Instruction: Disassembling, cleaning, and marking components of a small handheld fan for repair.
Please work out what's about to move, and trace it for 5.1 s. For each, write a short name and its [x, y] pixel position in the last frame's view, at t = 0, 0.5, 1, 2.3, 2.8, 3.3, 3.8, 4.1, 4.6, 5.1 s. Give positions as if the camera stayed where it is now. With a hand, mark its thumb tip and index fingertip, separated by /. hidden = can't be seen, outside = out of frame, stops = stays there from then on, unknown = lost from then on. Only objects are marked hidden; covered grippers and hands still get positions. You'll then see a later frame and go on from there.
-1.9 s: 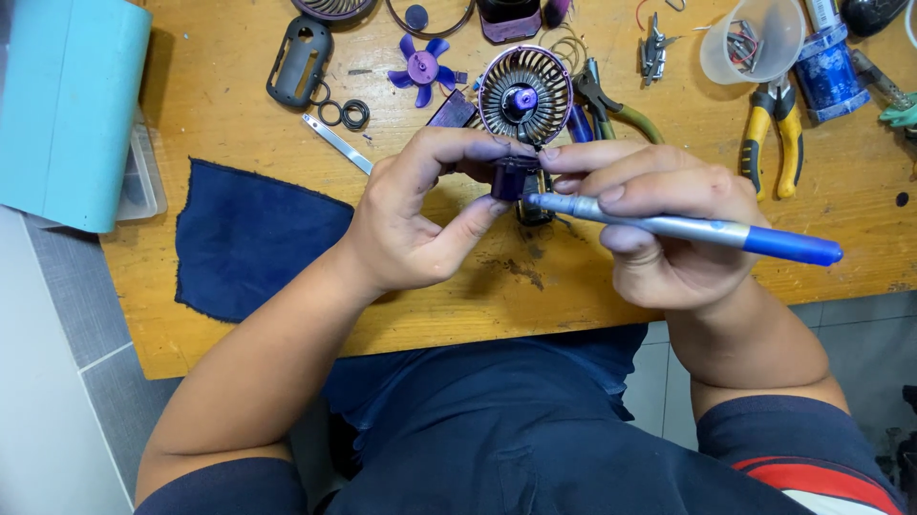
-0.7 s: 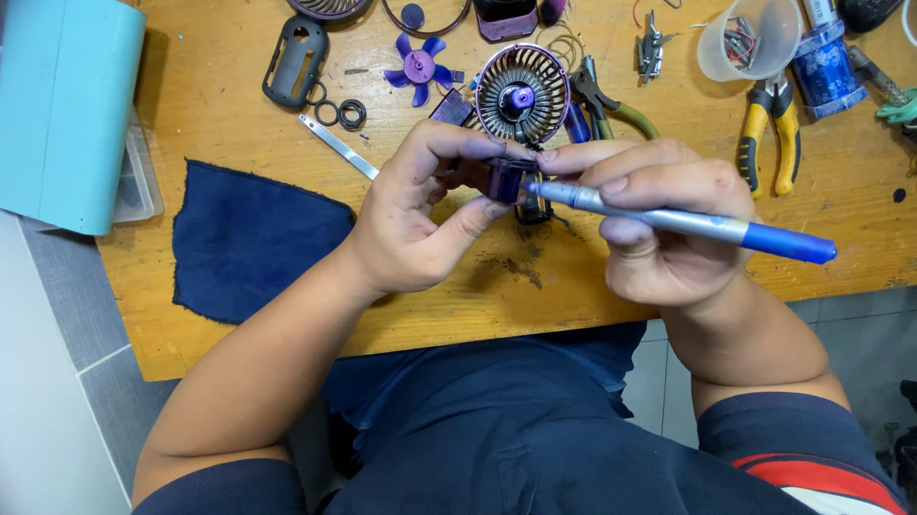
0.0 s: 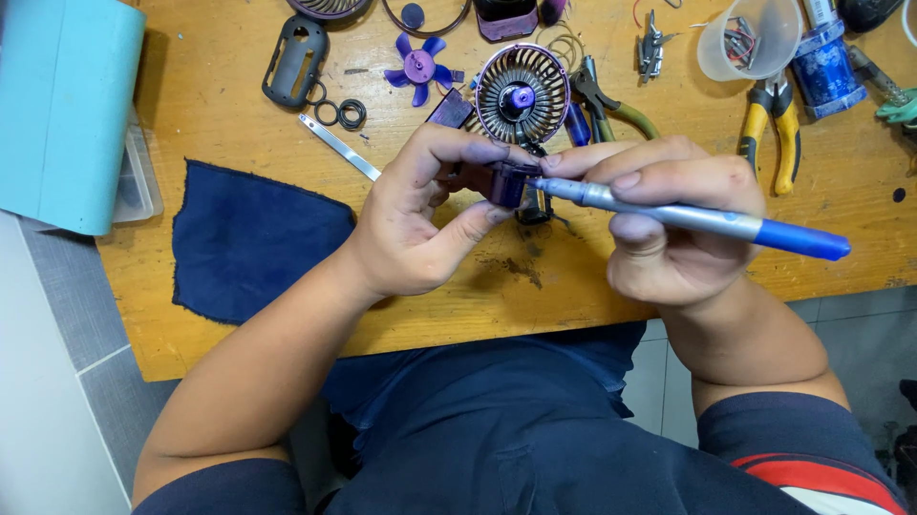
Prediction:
blue and silver marker pen: [689, 217] [689, 217] [685, 222] [706, 210] [698, 208] [693, 213] [691, 224] [681, 232] [670, 230] [662, 238]
left hand: [501, 207]/[495, 155] [501, 205]/[494, 153] [501, 204]/[497, 154] [503, 207]/[505, 155] [509, 211]/[504, 154] [514, 205]/[511, 151] [513, 204]/[507, 149] [513, 203]/[505, 146] [511, 196]/[507, 143] [512, 192]/[509, 139]
right hand: [628, 232]/[619, 199] [627, 233]/[617, 199] [622, 234]/[616, 199] [645, 220]/[632, 189] [640, 213]/[630, 184] [639, 217]/[636, 186] [631, 233]/[629, 196] [620, 235]/[618, 194] [607, 228]/[605, 194] [604, 230]/[601, 199]

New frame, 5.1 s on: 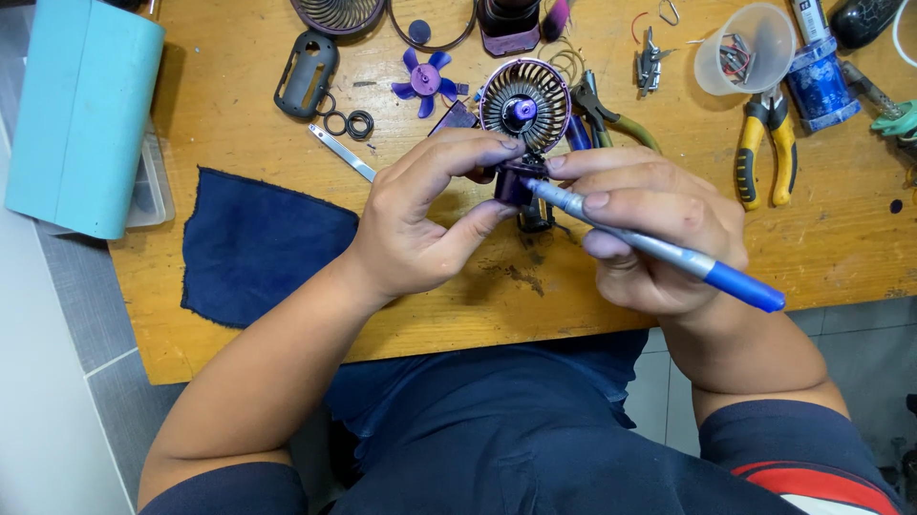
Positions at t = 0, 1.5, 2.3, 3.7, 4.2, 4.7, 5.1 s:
blue and silver marker pen: [655, 245] [674, 213] [664, 229] [664, 230] [698, 224] [687, 234] [679, 231]
right hand: [599, 237]/[596, 208] [617, 214]/[606, 186] [602, 220]/[600, 193] [601, 221]/[597, 193] [631, 216]/[627, 191] [628, 232]/[622, 196] [619, 227]/[615, 193]

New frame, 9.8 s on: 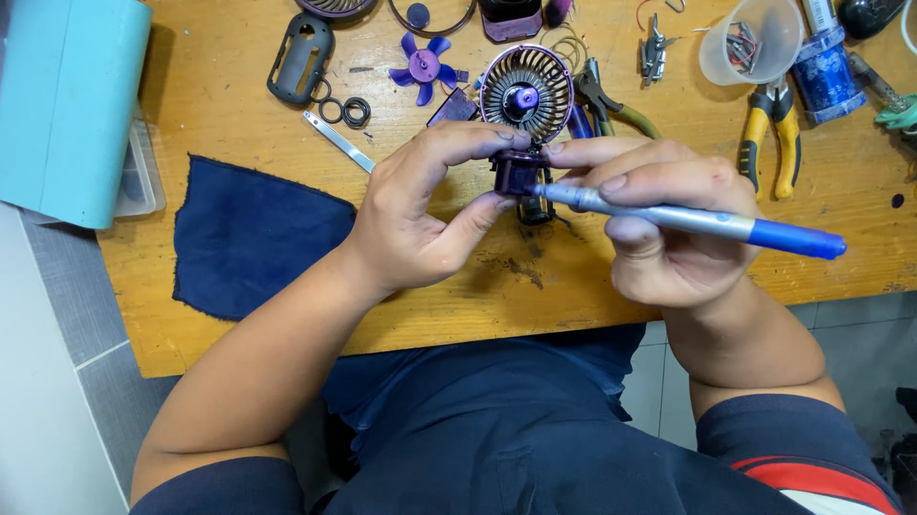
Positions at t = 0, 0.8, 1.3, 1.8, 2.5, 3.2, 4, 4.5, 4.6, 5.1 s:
blue and silver marker pen: [688, 219] [688, 219] [686, 218] [686, 216] [681, 218] [671, 226] [680, 222] [699, 184] [697, 190] [704, 186]
left hand: [506, 194]/[504, 142] [502, 192]/[504, 141] [503, 195]/[505, 143] [503, 194]/[505, 144] [503, 195]/[506, 141] [502, 194]/[507, 142] [504, 199]/[506, 147] [505, 204]/[492, 146] [505, 205]/[490, 145] [511, 212]/[499, 148]
right hand: [628, 225]/[616, 193] [628, 222]/[616, 191] [629, 223]/[615, 192] [627, 221]/[614, 193] [622, 220]/[608, 190] [617, 228]/[604, 199] [616, 228]/[602, 197] [646, 192]/[634, 166] stops

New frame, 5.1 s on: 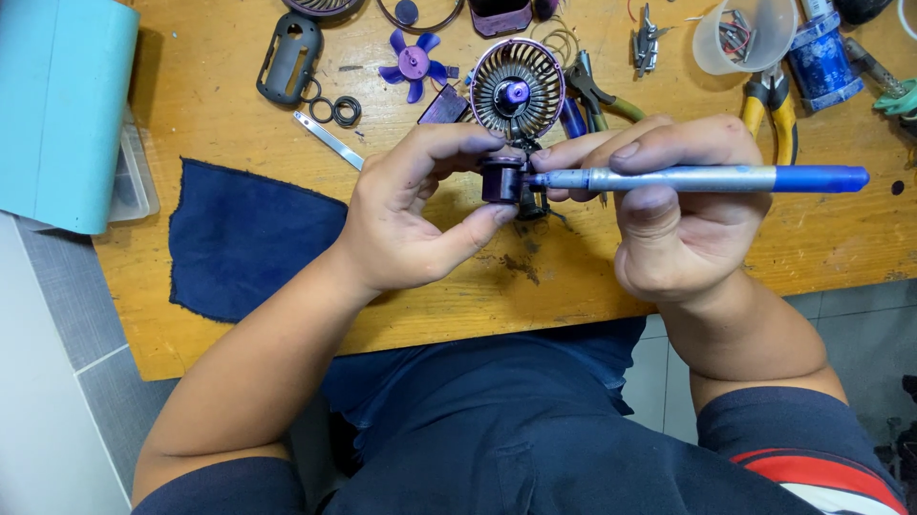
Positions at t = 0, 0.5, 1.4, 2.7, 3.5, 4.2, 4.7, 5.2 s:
blue and silver marker pen: [698, 179] [669, 226] [663, 221] [662, 221] [687, 221] [636, 251] [666, 243] [677, 241]
left hand: [505, 208]/[492, 143] [509, 200]/[497, 145] [511, 195]/[498, 155] [509, 195]/[495, 149] [505, 216]/[467, 165] [516, 211]/[476, 170] [510, 224]/[467, 175] [505, 229]/[469, 175]
right hand: [642, 188]/[628, 160] [608, 227]/[603, 187] [605, 220]/[599, 183] [606, 215]/[602, 185] [619, 225]/[614, 187] [576, 239]/[582, 210] [601, 234]/[595, 204] [606, 238]/[599, 204]

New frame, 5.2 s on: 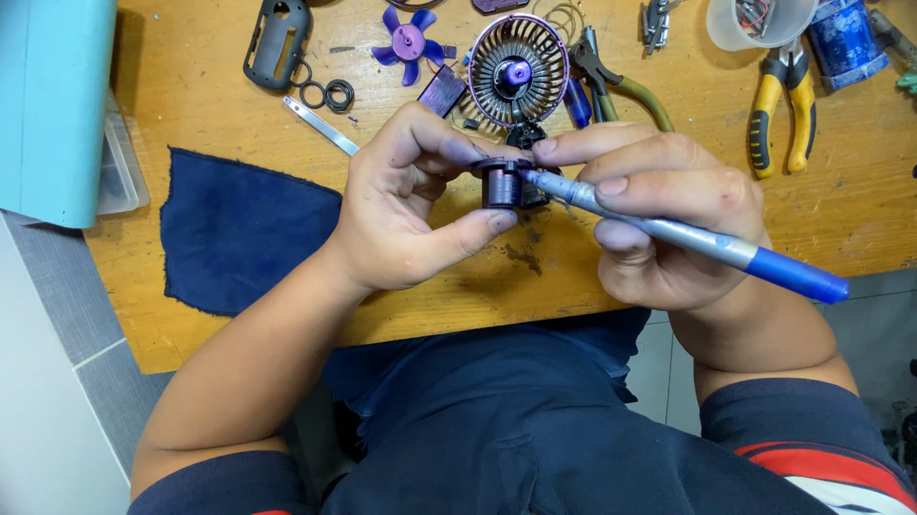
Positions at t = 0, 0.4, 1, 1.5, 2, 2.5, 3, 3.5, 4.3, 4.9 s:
blue and silver marker pen: [685, 236] [698, 226] [699, 227] [703, 229] [707, 229] [698, 233] [694, 235] [695, 229] [703, 225] [692, 225]
left hand: [504, 222]/[466, 166] [499, 224]/[466, 167] [500, 222]/[469, 165] [499, 220]/[470, 164] [500, 220]/[472, 164] [510, 201]/[490, 157] [504, 197]/[487, 159] [504, 194]/[489, 159] [496, 193]/[491, 154] [502, 189]/[497, 151]
right hand: [610, 233]/[602, 197] [624, 230]/[612, 190] [628, 231]/[614, 195] [627, 232]/[615, 198] [630, 234]/[617, 198] [622, 234]/[611, 195] stops

